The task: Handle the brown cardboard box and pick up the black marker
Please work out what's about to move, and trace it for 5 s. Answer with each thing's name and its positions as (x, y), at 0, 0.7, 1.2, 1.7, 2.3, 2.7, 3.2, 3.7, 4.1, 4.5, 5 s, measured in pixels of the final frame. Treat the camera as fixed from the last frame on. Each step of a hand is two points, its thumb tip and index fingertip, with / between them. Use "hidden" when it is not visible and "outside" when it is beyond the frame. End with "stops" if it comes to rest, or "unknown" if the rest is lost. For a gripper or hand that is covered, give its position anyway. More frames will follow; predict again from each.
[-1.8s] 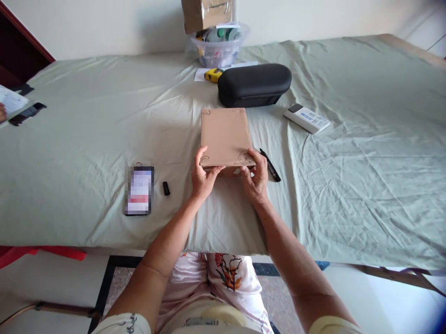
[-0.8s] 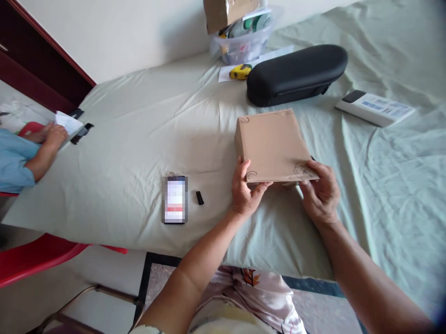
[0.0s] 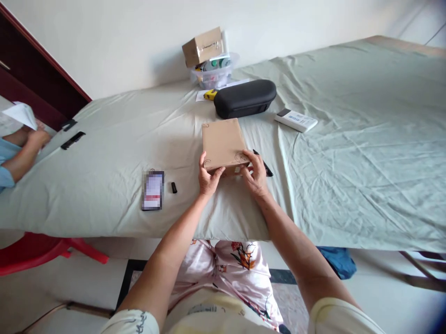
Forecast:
brown cardboard box: (224, 147) (224, 144) (223, 147) (221, 147) (221, 145) (221, 144) (223, 147) (234, 147) (234, 149) (230, 150) (222, 151)
left hand: (224, 167)/(203, 152) (224, 167)/(204, 153) (220, 168)/(204, 155) (218, 167)/(201, 152) (208, 166)/(199, 152) (225, 174)/(218, 158) (208, 170)/(210, 162) (213, 172)/(217, 167) (212, 170)/(217, 166) (203, 167)/(208, 163) (196, 163)/(191, 160)
right hand: (241, 166)/(241, 151) (240, 165)/(242, 151) (232, 170)/(242, 157) (236, 167)/(239, 156) (224, 175)/(224, 164) (226, 174)/(223, 164) (229, 172)/(225, 167) (220, 172)/(214, 167) (236, 163)/(236, 159) (261, 155)/(265, 154) (252, 157)/(256, 160)

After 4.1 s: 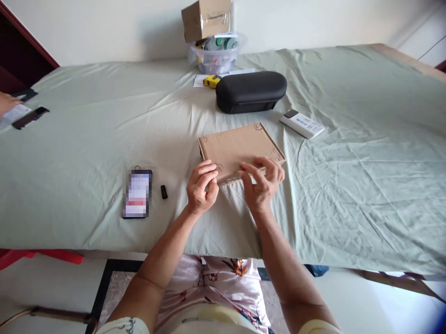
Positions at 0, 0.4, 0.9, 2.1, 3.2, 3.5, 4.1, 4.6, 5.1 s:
brown cardboard box: (240, 153) (234, 154) (225, 153) (221, 155) (211, 153) (225, 152) (226, 150) (225, 150) (222, 150)
left hand: (212, 177)/(219, 173) (200, 172)/(207, 167) (192, 165)/(185, 160) (216, 169)/(188, 160) (202, 167)/(196, 154) (217, 179)/(218, 165) (226, 182)/(220, 167) (216, 179)/(215, 168) (199, 170)/(204, 166)
right hand: (240, 169)/(240, 165) (270, 162)/(272, 161) (261, 166)/(262, 166) (244, 170)/(257, 169) (228, 181)/(229, 177) (222, 184)/(219, 182) (240, 172)/(239, 166) (261, 166)/(260, 159) (245, 172)/(246, 167)

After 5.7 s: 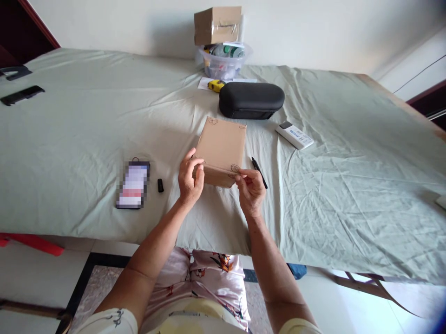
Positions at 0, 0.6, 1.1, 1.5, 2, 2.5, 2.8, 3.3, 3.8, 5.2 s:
brown cardboard box: (221, 150) (223, 150) (222, 150) (223, 148) (231, 157) (230, 157) (230, 157) (224, 155) (218, 155) (220, 154)
left hand: (199, 166)/(202, 163) (215, 171)/(210, 166) (212, 173)/(209, 161) (223, 181)/(223, 170) (206, 178)/(212, 176) (216, 172)/(216, 168) (213, 171)/(216, 169) (202, 166)/(206, 163) (212, 167)/(196, 157) (187, 165)/(196, 156)
right hand: (237, 175)/(236, 172) (234, 173)/(245, 168) (231, 179)/(230, 177) (225, 181)/(221, 178) (244, 170)/(242, 168) (230, 176)/(230, 171) (229, 176)/(225, 171) (265, 165)/(259, 171) (246, 170)/(253, 179) (241, 173)/(246, 165)

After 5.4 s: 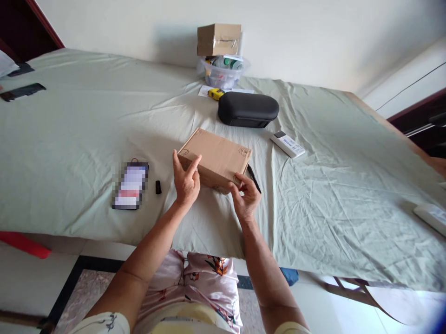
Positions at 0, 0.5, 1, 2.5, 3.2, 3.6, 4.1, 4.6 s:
brown cardboard box: (214, 159) (224, 156) (223, 154) (219, 153) (219, 153) (218, 153) (212, 151) (210, 149)
black marker: (254, 178) (254, 178) (254, 178) (254, 178) (254, 178) (254, 178) (253, 178) (264, 195)
left hand: (190, 168)/(197, 157) (209, 179)/(215, 169) (219, 183)/(215, 169) (206, 173)/(204, 165) (205, 173)/(202, 164) (202, 172)/(200, 163) (194, 168)/(192, 161) (194, 167)/(191, 160)
right hand: (231, 180)/(235, 174) (218, 186)/(216, 180) (243, 175)/(249, 168) (239, 177)/(237, 170) (234, 178)/(237, 171) (251, 174)/(249, 165) (249, 185)/(243, 178) (249, 190)/(255, 186)

